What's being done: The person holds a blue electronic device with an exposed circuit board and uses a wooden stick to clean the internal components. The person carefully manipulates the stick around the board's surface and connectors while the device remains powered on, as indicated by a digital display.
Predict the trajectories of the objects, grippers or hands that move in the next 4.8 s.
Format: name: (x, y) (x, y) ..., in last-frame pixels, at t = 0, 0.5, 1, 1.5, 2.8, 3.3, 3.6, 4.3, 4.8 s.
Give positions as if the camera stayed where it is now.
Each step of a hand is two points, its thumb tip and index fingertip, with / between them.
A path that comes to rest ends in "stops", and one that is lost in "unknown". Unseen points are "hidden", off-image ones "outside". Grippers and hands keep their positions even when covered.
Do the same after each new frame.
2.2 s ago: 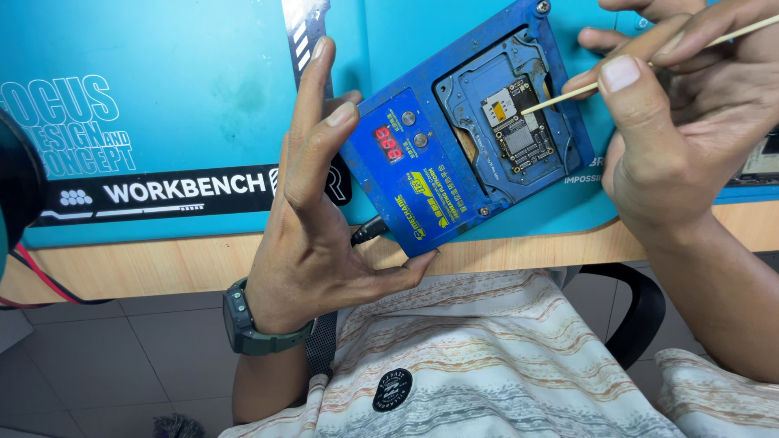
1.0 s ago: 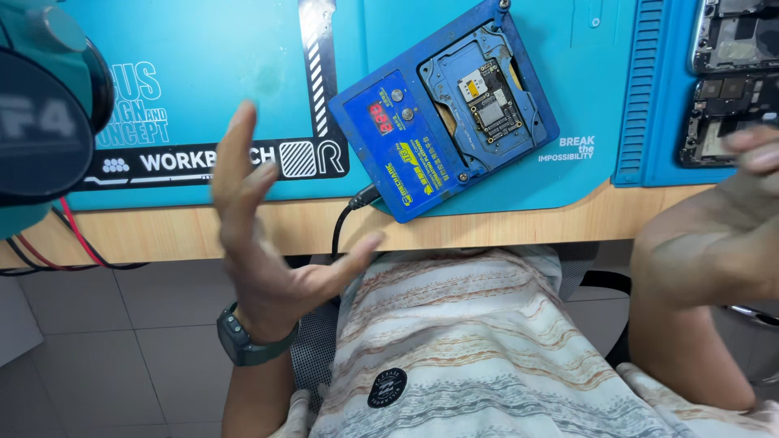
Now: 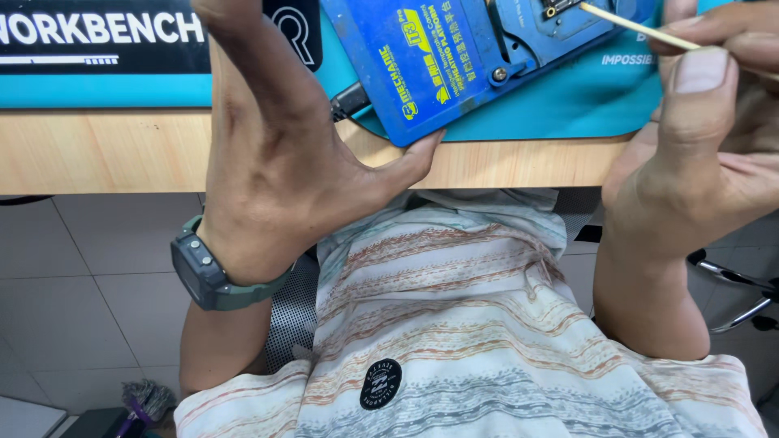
thin wooden stick: (718, 56) (707, 55) (706, 50) (707, 48) (716, 51) (750, 35) (750, 35) (753, 35) (763, 30)
right hand: (715, 52)/(727, 62) (688, 44)/(708, 63) (678, 26)/(699, 48) (676, 24)/(701, 45) (678, 25)/(708, 47) (731, 19)/(740, 43) (726, 17)/(741, 37) (721, 19)/(738, 38) (737, 16)/(750, 30)

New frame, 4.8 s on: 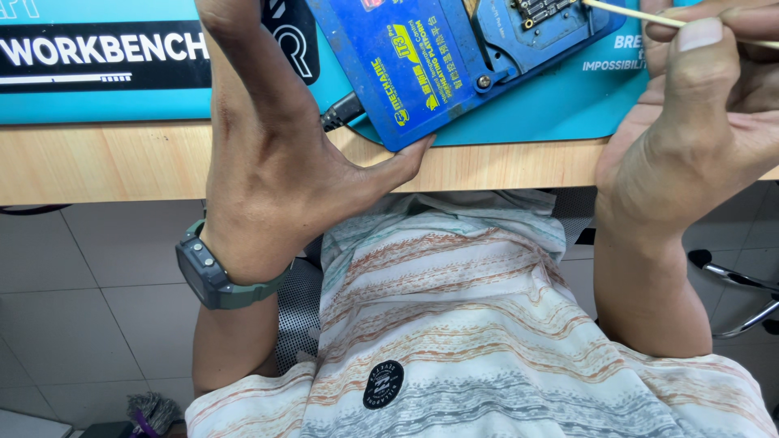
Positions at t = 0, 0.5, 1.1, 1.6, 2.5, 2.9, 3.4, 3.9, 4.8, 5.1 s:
thin wooden stick: (728, 35) (726, 35) (724, 33) (733, 25) (736, 22) (731, 20) (726, 22) (722, 17) stops
right hand: (704, 23)/(717, 36) (700, 23)/(714, 32) (701, 22)/(716, 31) (704, 12)/(708, 16) (702, 7)/(710, 12) outside/(698, 6) outside/(698, 8) outside/(695, 3) outside outside

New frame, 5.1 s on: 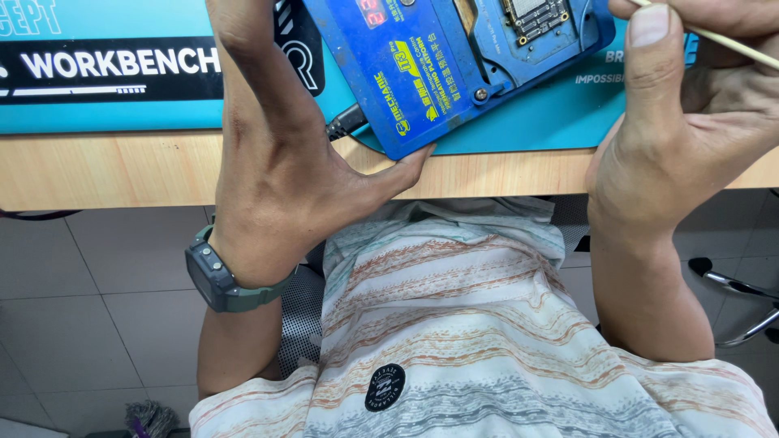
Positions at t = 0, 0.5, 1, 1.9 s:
left hand: (430, 132)/outside (429, 132)/(253, 4) (429, 130)/outside (428, 128)/(235, 17)

